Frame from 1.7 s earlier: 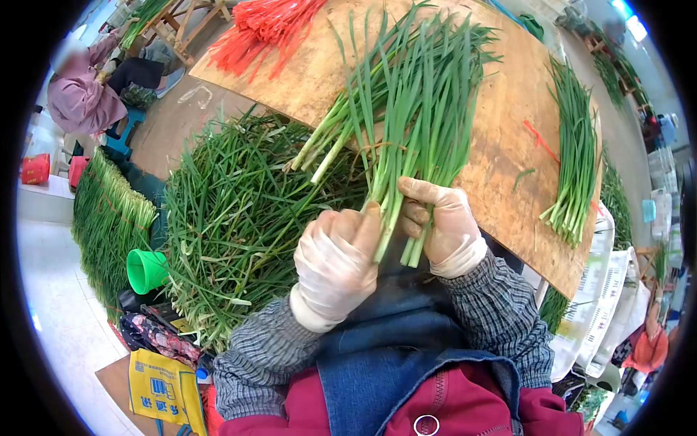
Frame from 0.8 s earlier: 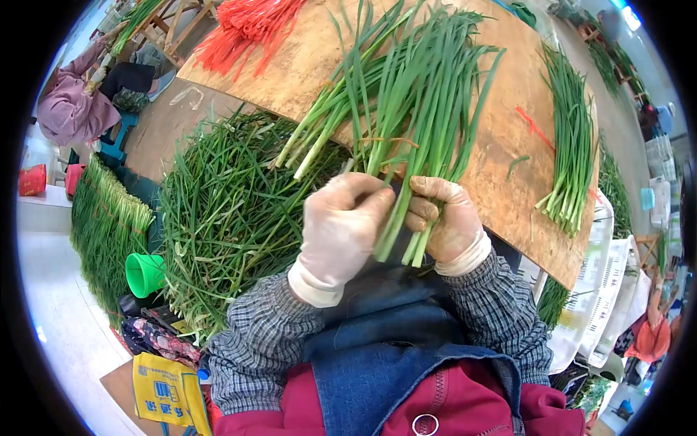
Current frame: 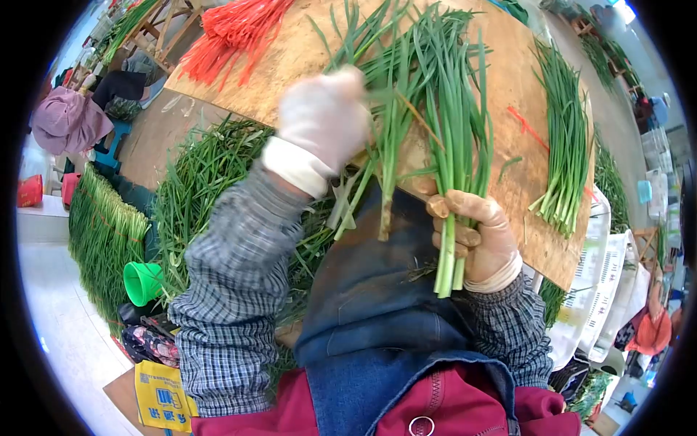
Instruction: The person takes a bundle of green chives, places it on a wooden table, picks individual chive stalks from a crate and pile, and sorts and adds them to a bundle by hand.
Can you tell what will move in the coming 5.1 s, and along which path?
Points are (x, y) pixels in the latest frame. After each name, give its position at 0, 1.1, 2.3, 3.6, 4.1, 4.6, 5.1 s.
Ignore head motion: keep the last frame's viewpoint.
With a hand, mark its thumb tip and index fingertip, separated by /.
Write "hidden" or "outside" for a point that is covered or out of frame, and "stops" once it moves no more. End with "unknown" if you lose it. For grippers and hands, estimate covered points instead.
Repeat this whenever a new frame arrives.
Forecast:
bunch of green chives: (457, 153) (471, 146) (493, 155) (489, 165) (493, 168) (519, 143) (485, 138)
leafy chive stalk: hidden (359, 107) (414, 79) (444, 141) (438, 120) (437, 115) (449, 142)
left hand: (353, 93)/(352, 92) (352, 165)/(357, 164) (448, 136)/(447, 118) (442, 249)/(429, 242) (466, 256)/(462, 245) (446, 182)/(425, 163) (405, 190)/(405, 199)
right hand: (456, 193)/(427, 190) (483, 194)/(460, 194) (480, 208)/(459, 198) (455, 206)/(446, 212) (481, 201)/(471, 205) (499, 169)/(495, 171) (460, 177)/(460, 182)

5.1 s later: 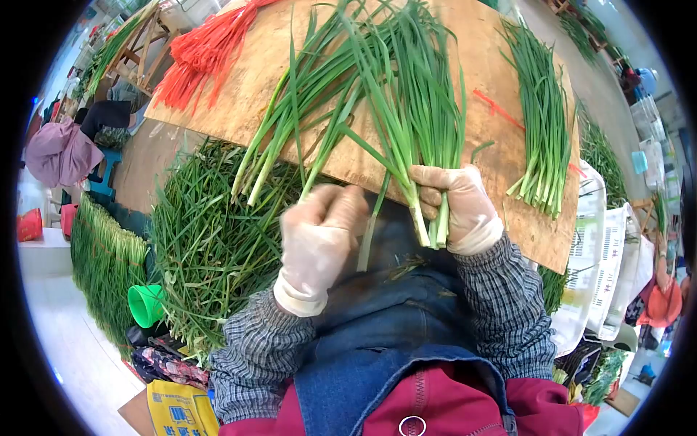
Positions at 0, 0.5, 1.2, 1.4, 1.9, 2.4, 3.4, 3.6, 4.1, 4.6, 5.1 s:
bunch of green chives: (438, 125) (419, 137) (408, 134) (394, 140) (411, 142) (430, 137) (436, 130) (434, 133) (402, 127) (393, 115) (401, 125)
leafy chive stalk: (394, 136) (387, 144) (379, 150) (366, 163) hidden hidden hidden hidden hidden hidden hidden
thin chive stalk: (335, 129) (335, 129) (335, 129) (335, 129) (335, 129) (335, 129) (414, 163) hidden hidden hidden hidden
chive stalk with yellowed leaf: (270, 114) (270, 114) (270, 114) (270, 114) (270, 114) (270, 114) (270, 114) (270, 114) (270, 114) (320, 124) (361, 142)
left hand: (356, 189)/(362, 199) (382, 190)/(380, 195) (197, 286)/(208, 296) (324, 257)/(337, 253) (383, 224)/(375, 229) (223, 247)/(239, 262) (353, 212)/(347, 209) (343, 212)/(354, 208) (212, 218)/(199, 209) (284, 210)/(274, 197) (335, 239)/(340, 214)
right hand: (415, 170)/(416, 174) (395, 179)/(397, 190) (379, 177)/(375, 178) (370, 182)/(355, 189) (387, 197)/(381, 194) (417, 175)/(400, 171) (422, 181)/(411, 175) (425, 185)/(409, 176) (395, 176)/(375, 176) (364, 170)/(357, 168) (363, 182)/(363, 189)

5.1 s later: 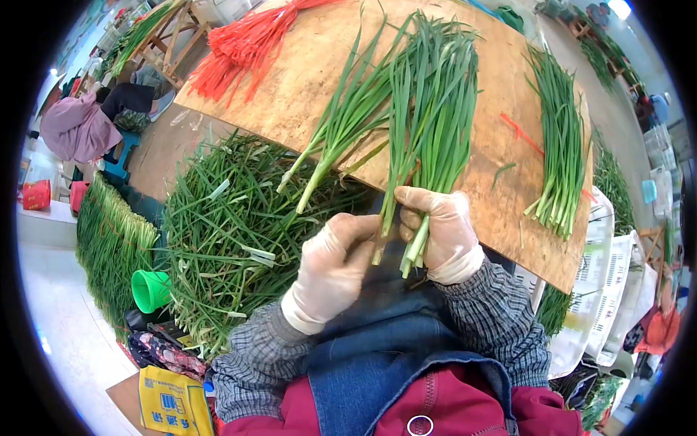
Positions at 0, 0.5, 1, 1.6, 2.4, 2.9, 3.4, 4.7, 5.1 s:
bunch of green chives: (441, 142) (439, 147) (443, 148) (456, 145) (459, 162) (465, 164) (442, 173) (460, 160) (445, 156)
chive stalk with yellowed leaf: (397, 153) (395, 152) (406, 153) (425, 155) (428, 166) (429, 172) (418, 177) hidden hidden
thick chive stalk: (343, 136) (343, 136) (343, 136) (343, 136) (343, 136) (343, 136) (343, 136) (337, 134) (366, 148)
left hand: (371, 241)/(379, 217) (392, 210)/(394, 213) (401, 212)/(408, 217) (384, 230)/(386, 230) (420, 218)/(416, 204) (334, 66)/(328, 69) (316, 257)/(316, 247) (322, 192)/(311, 184) (347, 205)/(365, 223)
right hand: (401, 190)/(401, 197) (404, 201)/(404, 206) (407, 196)/(408, 203) (427, 187)/(425, 186) (425, 221)/(429, 222) (433, 225)/(434, 220) (426, 214)/(403, 210) (446, 200)/(428, 185) (422, 203)/(411, 189)

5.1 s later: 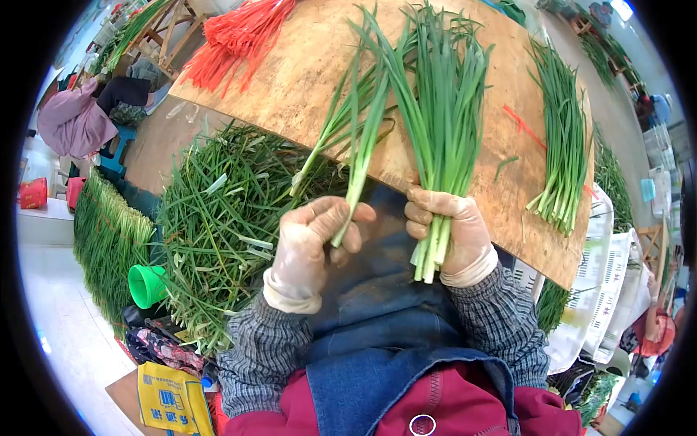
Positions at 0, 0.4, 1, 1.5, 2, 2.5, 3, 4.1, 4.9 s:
bunch of green chives: (449, 147) (430, 148) (441, 149) (452, 153) (444, 154) (444, 158) (457, 157) (461, 154) (454, 155)
thick chive stalk: (368, 136) (389, 158) (412, 170) (410, 153) (409, 169) (408, 173) (426, 172) (435, 169) hidden
left hand: (346, 197)/(365, 216) (388, 215)/(395, 224) (224, 246)/(246, 256) (393, 243)/(385, 237) (407, 218)/(405, 222) (401, 185)/(398, 193) (387, 189)/(394, 199) (425, 232)/(418, 239) (418, 224)/(415, 230)
right hand: (425, 195)/(413, 181) (397, 194)/(386, 196) (419, 195)/(396, 184) (419, 197)/(405, 191) (411, 205)/(407, 208) (409, 207)/(408, 207) (427, 198)/(420, 201) (437, 197)/(421, 190) (433, 196)/(416, 186)

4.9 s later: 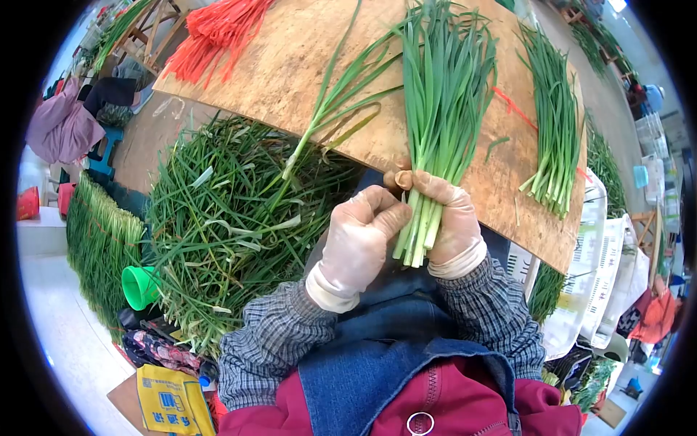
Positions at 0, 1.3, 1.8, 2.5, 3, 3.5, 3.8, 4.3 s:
bunch of green chives: (442, 133) (440, 141) (439, 141) (459, 133) (472, 124) (484, 136) (494, 134) (480, 133)
slender chive stalk: (325, 109) (325, 109) (325, 109) (325, 109) (432, 121) (445, 168) (453, 164) (451, 172)
withered yellow leaf: (355, 126) (355, 126) (355, 126) (355, 126) (355, 126) (355, 126) (355, 126) (342, 120)
left hand: (407, 206)/(404, 213) (371, 230)/(372, 225) (357, 233)/(342, 233) (242, 193)/(229, 187) (363, 201)/(371, 171) (333, 240)/(356, 202) (205, 223)/(185, 190) (318, 135)/(315, 129)
right hand: (422, 176)/(403, 166) (393, 184)/(385, 169) (387, 180)/(380, 169) (435, 173)/(422, 162) (440, 162)/(431, 163) (445, 185)/(442, 181) (461, 178)/(459, 180) (463, 196)/(445, 181)

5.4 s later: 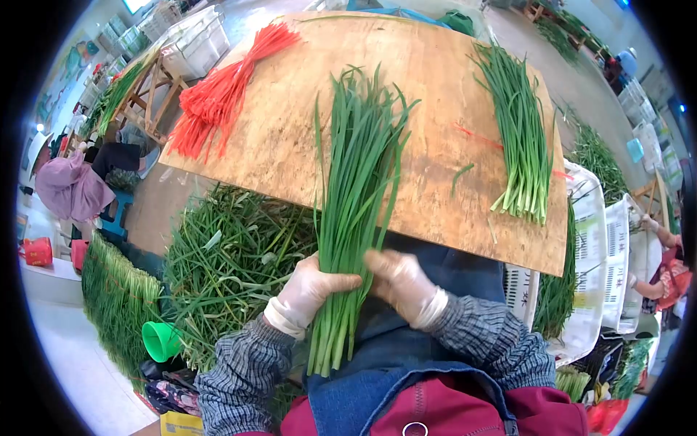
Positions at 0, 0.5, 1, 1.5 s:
bunch of green chives: (351, 218) (414, 69) (434, 64) (539, 126)
left hand: (359, 279)/(359, 258) (442, 141)/(373, 38) (449, 122)/(421, 63) (562, 101)/(538, 108)
right hand: (367, 252)/(356, 255) (403, 54)/(407, 21) (425, 83)/(442, 51) (539, 71)/(531, 75)

